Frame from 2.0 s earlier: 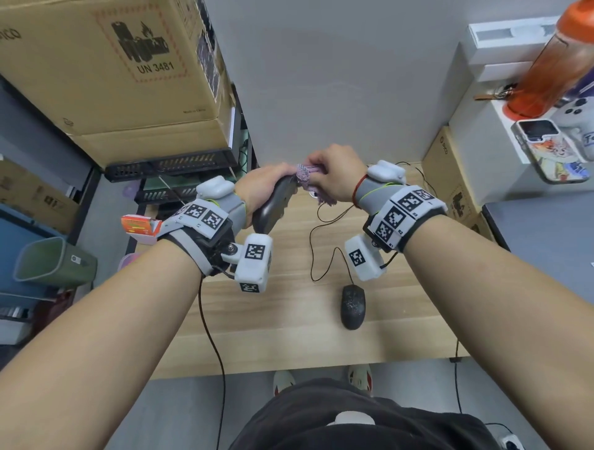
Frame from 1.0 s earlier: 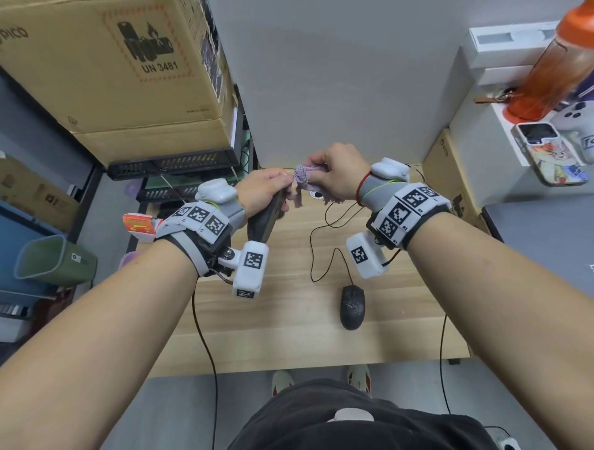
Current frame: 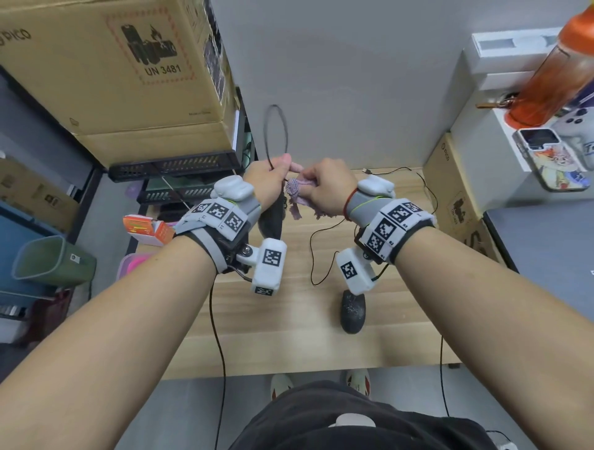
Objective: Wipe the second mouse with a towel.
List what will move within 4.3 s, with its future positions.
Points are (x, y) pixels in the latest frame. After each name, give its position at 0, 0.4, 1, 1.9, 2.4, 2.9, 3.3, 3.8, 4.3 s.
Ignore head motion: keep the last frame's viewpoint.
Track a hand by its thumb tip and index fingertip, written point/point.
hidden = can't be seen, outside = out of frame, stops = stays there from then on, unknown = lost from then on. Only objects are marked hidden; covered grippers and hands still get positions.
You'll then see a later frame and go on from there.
black wired mouse: (273, 217) (261, 213) (255, 221) (266, 209) (269, 214) (282, 217) (268, 205) (264, 219) (280, 219)
small purple towel: (297, 191) (318, 199) (333, 171) (340, 207) (335, 171) (299, 190) (327, 203) (338, 167) (295, 184)
left hand: (288, 154)/(302, 171) (264, 148)/(269, 180) (271, 163)/(272, 192) (259, 159)/(264, 165) (278, 164)/(286, 185) (286, 158)/(292, 177) (259, 151)/(263, 159) (271, 167)/(277, 185) (290, 161)/(290, 187)
right hand: (296, 185)/(307, 196) (316, 190)/(324, 202) (327, 162)/(335, 179) (338, 204)/(346, 217) (333, 163)/(343, 181) (296, 187)/(306, 197) (322, 200)/(337, 211) (341, 158)/(351, 176) (295, 181)/(310, 191)

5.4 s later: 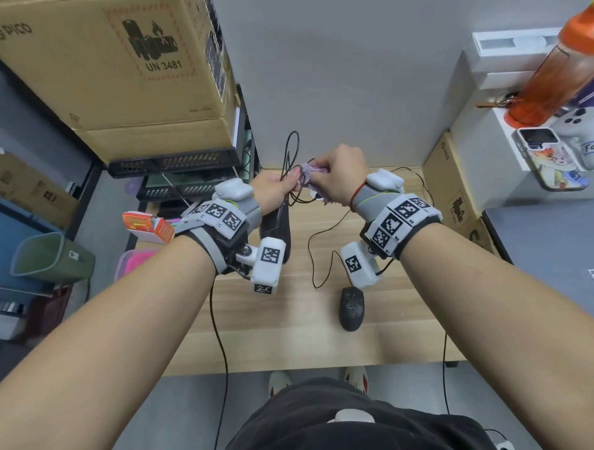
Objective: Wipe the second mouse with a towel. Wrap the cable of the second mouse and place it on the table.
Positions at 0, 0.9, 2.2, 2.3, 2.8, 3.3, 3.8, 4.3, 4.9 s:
black wired mouse: (277, 225) (269, 235) (259, 259) (262, 257) (263, 213) (256, 155) (249, 142) (248, 167) (275, 163)
small purple towel: (309, 174) (300, 198) (297, 283) stops
left hand: (300, 168)/(300, 197) (289, 193)/(290, 203) (264, 228)/(263, 238) (276, 224)/(266, 235) (280, 230)/(271, 219) (276, 173)/(265, 160) (260, 142)/(258, 147) (259, 168)/(250, 171) (279, 182)/(278, 159)
right hand: (305, 172)/(312, 184) (297, 198)/(307, 201) (251, 267)/(257, 265) (256, 262)/(262, 261) (283, 200)/(279, 211) (281, 149)/(281, 169) (260, 168)/(264, 189) (263, 147)/(273, 158) (288, 153)/(290, 162)

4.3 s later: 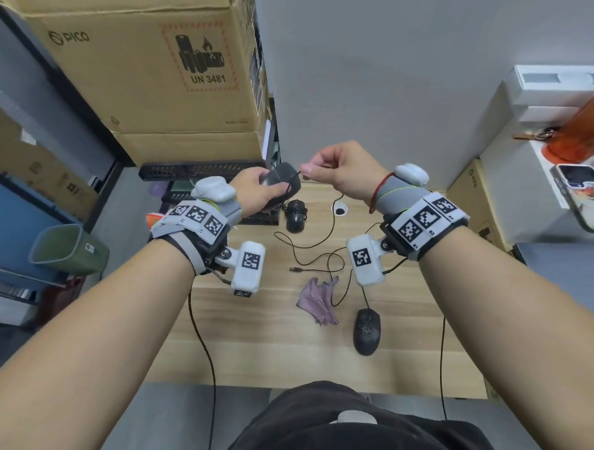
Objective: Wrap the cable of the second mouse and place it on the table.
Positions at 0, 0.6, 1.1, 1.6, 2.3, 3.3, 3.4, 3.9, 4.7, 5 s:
black wired mouse: (280, 183) (313, 184) (285, 158) (305, 198) (284, 171) (288, 163) (281, 172) (315, 181) (300, 197) (321, 185)
left hand: (292, 185)/(282, 187) (315, 204)/(315, 180) (300, 174)/(279, 161) (307, 220)/(299, 196) (295, 189)/(278, 169) (298, 177)/(281, 160) (292, 189)/(278, 166) (313, 203)/(307, 173) (300, 218)/(294, 191) (314, 205)/(311, 179)
right hand: (302, 167)/(310, 178) (324, 173)/(324, 182) (295, 190)/(294, 204) (314, 152)/(319, 163) (292, 192)/(297, 207) (291, 195)/(291, 209) (290, 187)/(295, 202) (321, 154)/(328, 168) (303, 165)/(308, 176) (326, 154)/(332, 172)

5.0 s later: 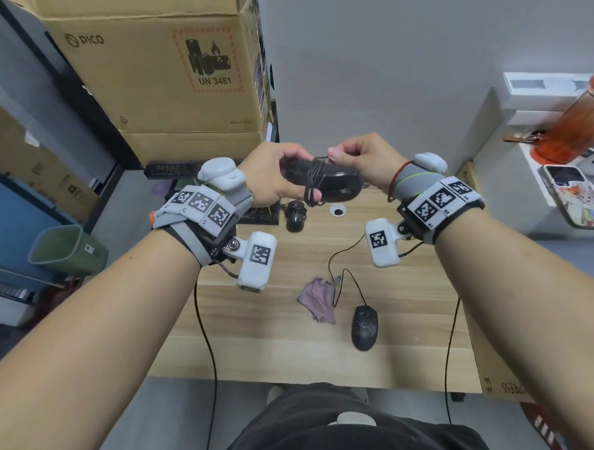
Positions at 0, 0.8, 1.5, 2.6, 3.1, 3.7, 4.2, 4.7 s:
black wired mouse: (321, 179) (284, 158) (291, 161) (302, 193) (303, 202) (301, 198) (306, 197) (302, 202)
left hand: (315, 197)/(312, 173) (304, 166)/(283, 168) (286, 165)/(291, 137) (300, 181)/(312, 171) (295, 192)/(305, 194) (295, 177)/(299, 191) (301, 180)/(299, 194) (300, 189)/(307, 195)
right hand: (326, 151)/(332, 168) (299, 178)/(296, 173) (290, 178)/(291, 201) (304, 166)/(303, 171) (314, 181)/(309, 187) (312, 186)/(310, 184) (317, 171)/(319, 179) (310, 180)/(315, 182)

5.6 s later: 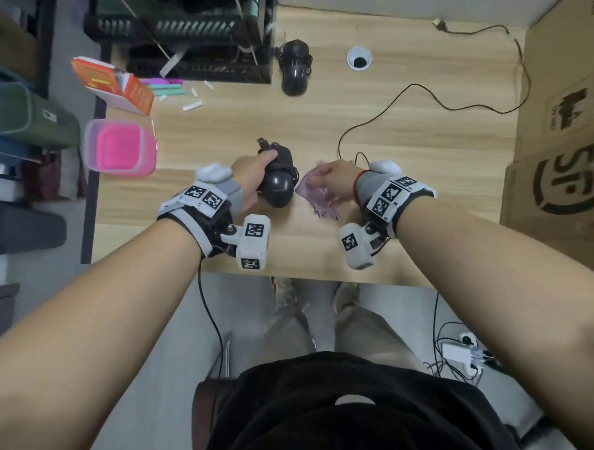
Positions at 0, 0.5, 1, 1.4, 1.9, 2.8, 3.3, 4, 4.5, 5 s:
black wired mouse: (278, 174) (267, 181) (271, 146) (295, 96) (290, 76) (268, 62) (306, 91) (318, 83) (330, 75) (322, 68)
small purple towel: (317, 193) (287, 173) (291, 154) (318, 130) (333, 94) (295, 140) (328, 117) (306, 195) stops
left hand: (276, 153)/(276, 162) (266, 160)/(266, 170) (269, 128)/(274, 138) (288, 76)/(297, 102) (276, 59)/(288, 76) (252, 23)/(252, 36) (304, 61)/(297, 75) (318, 58)/(311, 70) (325, 74)/(328, 75) (295, 82)/(296, 72)
right hand: (312, 184)/(307, 185) (287, 172)/(294, 160) (286, 154)/(292, 149) (307, 143)/(325, 121) (326, 83)/(323, 102) (291, 138)/(295, 144) (327, 113)/(331, 123) (316, 69)/(322, 68) (327, 67)/(339, 64) (327, 51)/(335, 52)

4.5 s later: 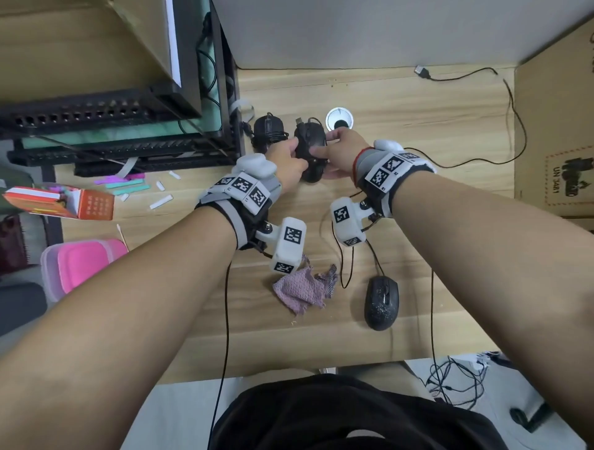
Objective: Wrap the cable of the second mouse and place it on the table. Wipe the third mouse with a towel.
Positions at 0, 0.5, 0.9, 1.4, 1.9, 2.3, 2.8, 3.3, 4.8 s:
black wired mouse: (311, 148) (300, 138) (300, 137) (301, 138) (301, 138) (301, 138) (301, 138) (301, 138) hidden
small purple towel: (304, 289) (304, 289) (304, 289) (304, 289) (305, 290) (345, 292) (441, 289) (404, 290) (437, 272)
black patterned wired mouse: (381, 302) (381, 302) (381, 302) (381, 302) (381, 302) (381, 302) (381, 302) (375, 301) (332, 212)
left hand: (309, 167)/(310, 155) (274, 168)/(273, 153) (274, 173)/(271, 157) (305, 254)/(296, 240) (287, 276)/(293, 269) (320, 259)/(332, 258) (372, 294)/(379, 305) (368, 288)/(369, 291) (307, 123)/(336, 130)
right hand: (308, 150)/(320, 141) (305, 128)/(313, 127) (299, 129)/(318, 123) (316, 171)/(326, 166) (325, 215)/(325, 215) (351, 295)/(344, 277) (439, 272)/(435, 270) (401, 291)/(393, 290) (397, 238)/(437, 241)

